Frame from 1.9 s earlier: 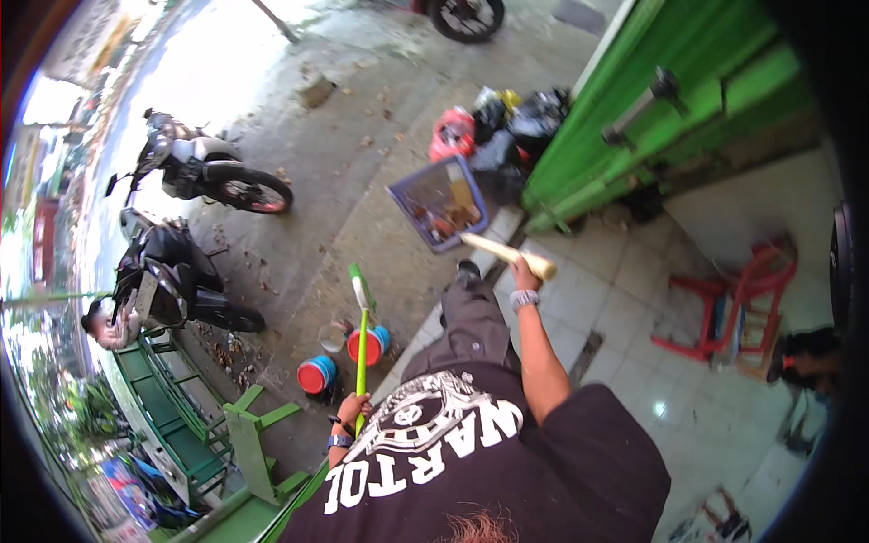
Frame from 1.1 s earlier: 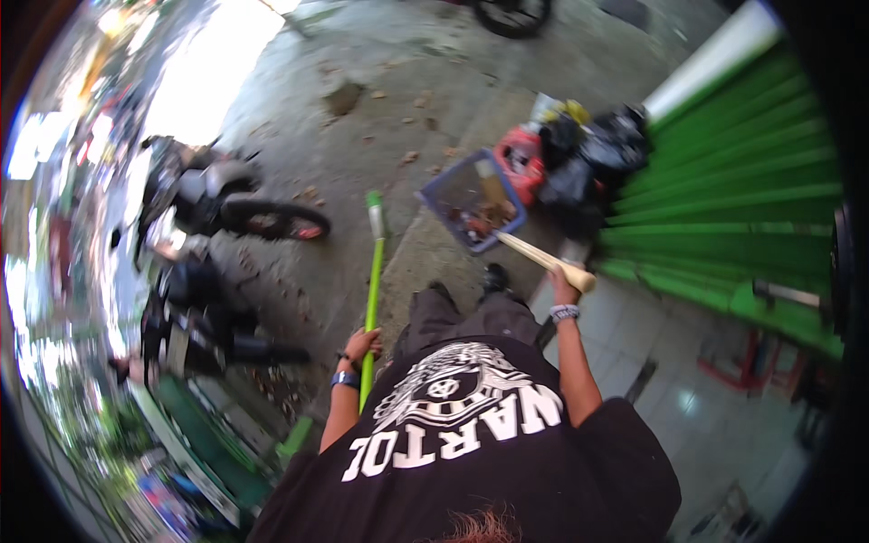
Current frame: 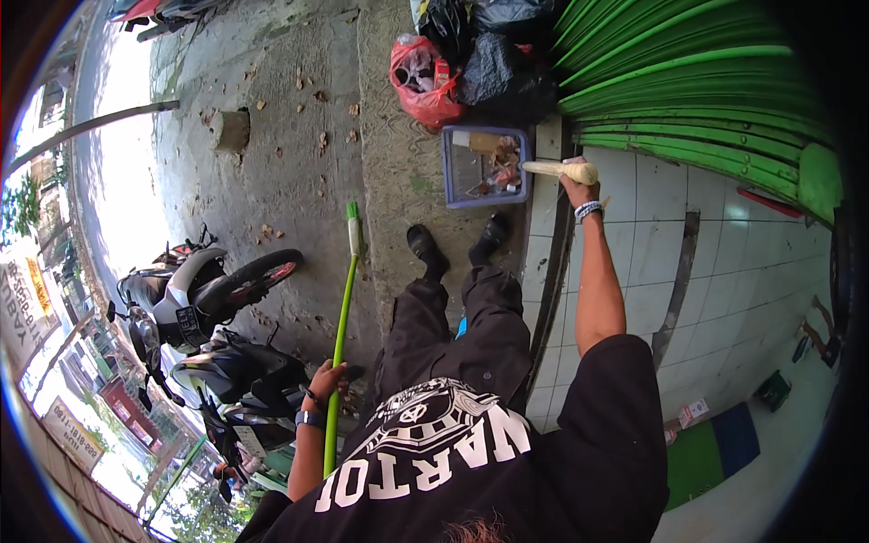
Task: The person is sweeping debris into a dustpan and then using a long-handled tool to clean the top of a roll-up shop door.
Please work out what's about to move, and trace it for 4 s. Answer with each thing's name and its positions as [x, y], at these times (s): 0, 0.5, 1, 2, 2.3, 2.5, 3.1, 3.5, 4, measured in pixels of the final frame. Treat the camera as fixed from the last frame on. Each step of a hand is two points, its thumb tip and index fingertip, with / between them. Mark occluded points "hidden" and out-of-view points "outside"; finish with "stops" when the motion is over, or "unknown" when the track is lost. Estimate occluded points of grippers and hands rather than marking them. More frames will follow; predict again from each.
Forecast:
green long-handled broom: [339, 333] [354, 308] [328, 294] [653, 488] [688, 505] [686, 517] outside outside outside
left hand: [346, 363]/[342, 365] [351, 351]/[348, 351] [320, 316]/[319, 310] [661, 489]/[632, 489] [698, 538]/[679, 542] outside [707, 497]/[701, 494] [670, 510]/[665, 508] [668, 503]/[667, 498]
right hand: [561, 171]/[568, 162] [537, 171]/[551, 154] [536, 300]/[545, 299] [555, 411]/[558, 396] [668, 476]/[681, 465] [691, 486]/[696, 483] outside outside outside

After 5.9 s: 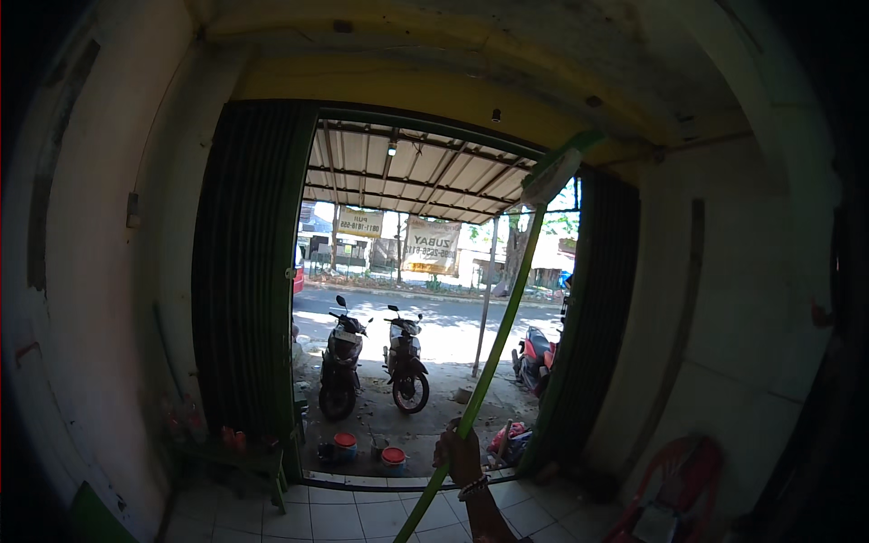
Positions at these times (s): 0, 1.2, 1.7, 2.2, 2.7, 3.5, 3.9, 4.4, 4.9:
green long-handled broom: [492, 364] [504, 400] [471, 395] [463, 395] [495, 403] [470, 462] [444, 427] [415, 386] [409, 363]
left hand: outside outside outside outside outside outside [357, 527]/[352, 523] [343, 463]/[339, 463] [348, 421]/[344, 420]
right hand: [444, 431]/[449, 426] [436, 460]/[443, 455] [422, 455]/[426, 449] [415, 458]/[420, 451] [434, 469]/[440, 462] [441, 458]/[440, 458] [427, 410]/[426, 410] [399, 370]/[397, 371] [400, 350]/[399, 351]

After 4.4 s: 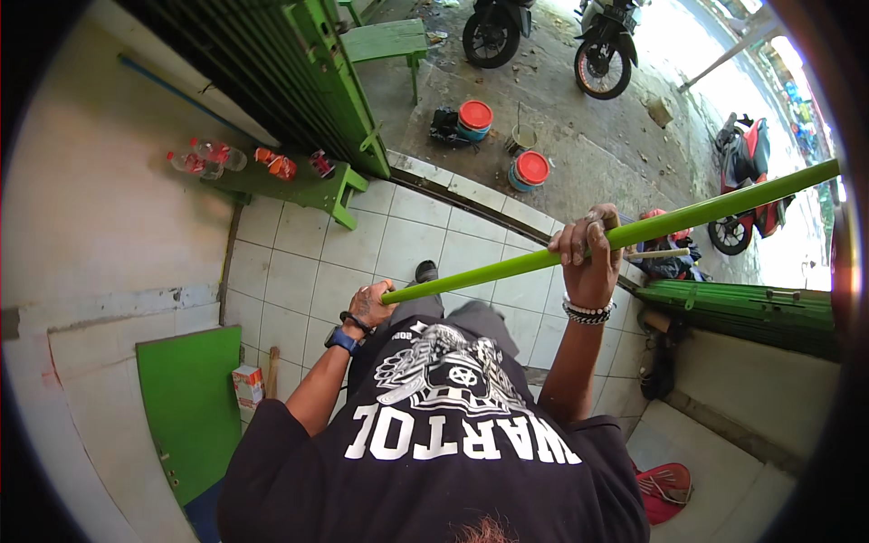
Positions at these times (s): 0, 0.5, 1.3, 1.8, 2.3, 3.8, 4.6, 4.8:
green long-handled broom: [611, 239] [632, 113] outside outside hidden hidden hidden hidden
left hand: [397, 295]/[391, 290] [449, 170]/[445, 164] [434, 73]/[428, 71] [402, 34]/[394, 30] outside unknown
right hand: [597, 224]/[592, 219] [631, 80]/[626, 79] outside outside unknown

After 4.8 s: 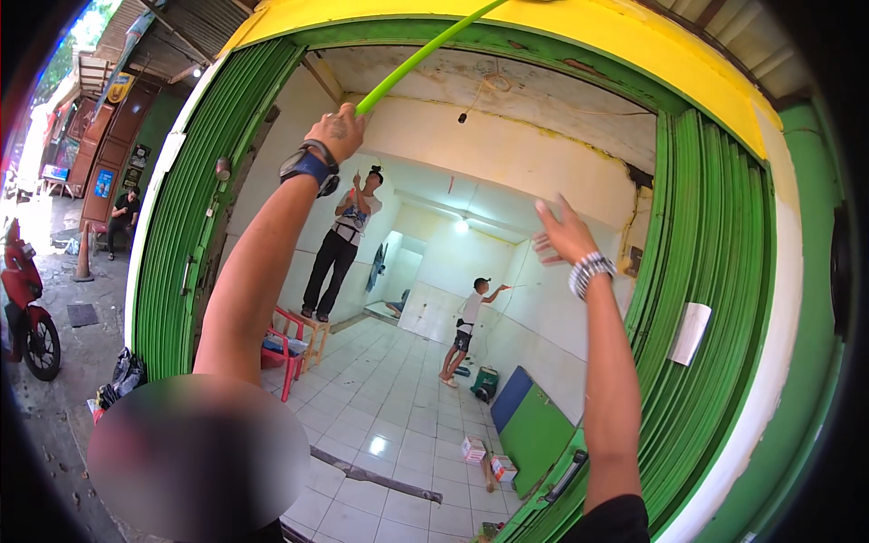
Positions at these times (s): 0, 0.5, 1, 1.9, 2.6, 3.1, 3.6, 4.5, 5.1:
green long-handled broom: [424, 52] [321, 58] [388, 56] [691, 120] [195, 80] [169, 183] [112, 434] [245, 91] [131, 91]
left hand: [360, 115]/[348, 115] [314, 131]/[303, 152] [270, 151]/[280, 128] [640, 100]/[626, 82] [150, 140]/[154, 124] [151, 244]/[147, 259] [125, 471]/[134, 484] [161, 214]/[157, 221] [77, 137]/[78, 154]
right hand: [539, 206]/[563, 198] [666, 339]/[676, 334] [556, 255]/[562, 249] [731, 302]/[719, 310] [694, 302]/[682, 300] [646, 316]/[636, 307] [594, 404]/[578, 397] [280, 111]/[312, 118] [168, 64]/[193, 67]

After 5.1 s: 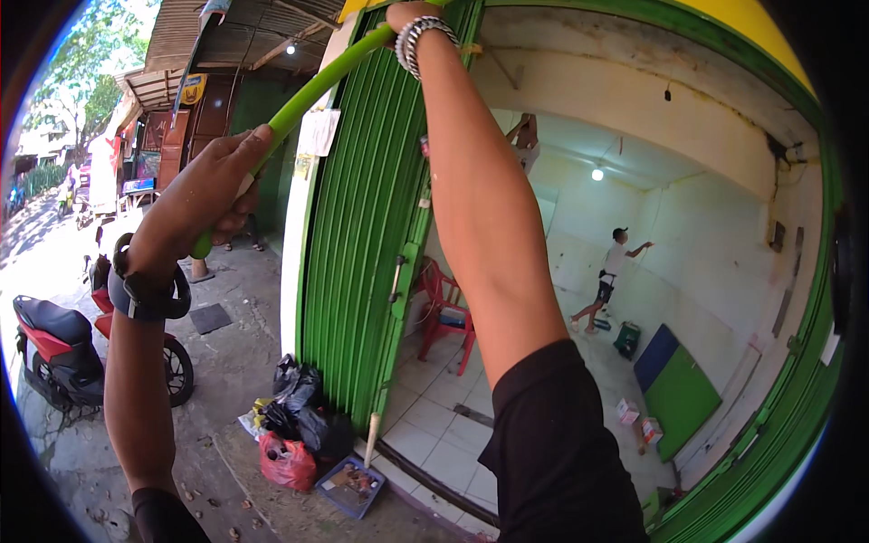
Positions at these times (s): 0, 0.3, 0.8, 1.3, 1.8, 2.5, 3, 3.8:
green long-handled broom: [373, 41] [405, 62] [407, 65] [409, 32] [324, 66] [310, 64] [482, 23] [351, 65]
left hand: [284, 132]/[283, 168] [307, 163]/[307, 169] [315, 167]/[316, 146] [336, 138]/[360, 141] [287, 165]/[305, 161] [267, 157]/[286, 158] [413, 87]/[424, 92] [335, 117]/[339, 121]
right hand: [407, 7]/[444, 18] [425, 43]/[435, 35] [456, 31]/[464, 42] [446, 35]/[462, 37] [356, 76]/[382, 52] [341, 61]/[371, 43] [515, 22]/[530, 25] [364, 73]/[368, 73]

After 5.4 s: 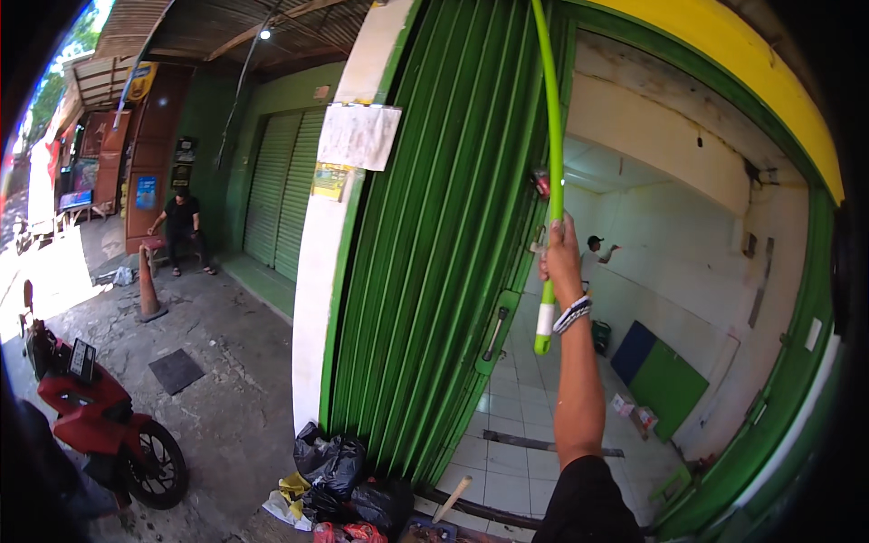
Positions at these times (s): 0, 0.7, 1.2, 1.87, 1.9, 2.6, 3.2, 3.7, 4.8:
green long-handled broom: [554, 115] [649, 107] [736, 167] [727, 106] [743, 124] [697, 89] [546, 55] [443, 27] [357, 262]
left hand: outside [270, 527]/[255, 516] outside [274, 462]/[260, 448] [287, 461]/[271, 445] [309, 532]/[299, 519] [437, 431]/[427, 390] [417, 158]/[423, 180] [288, 516]/[300, 522]
right hand: [559, 220]/[557, 212] [677, 197]/[675, 196] [740, 240]/[732, 246] [763, 197]/[748, 206] [769, 205]/[754, 213] [714, 144]/[709, 165] [548, 99]/[540, 122] [434, 80]/[441, 87] [340, 288]/[368, 284]

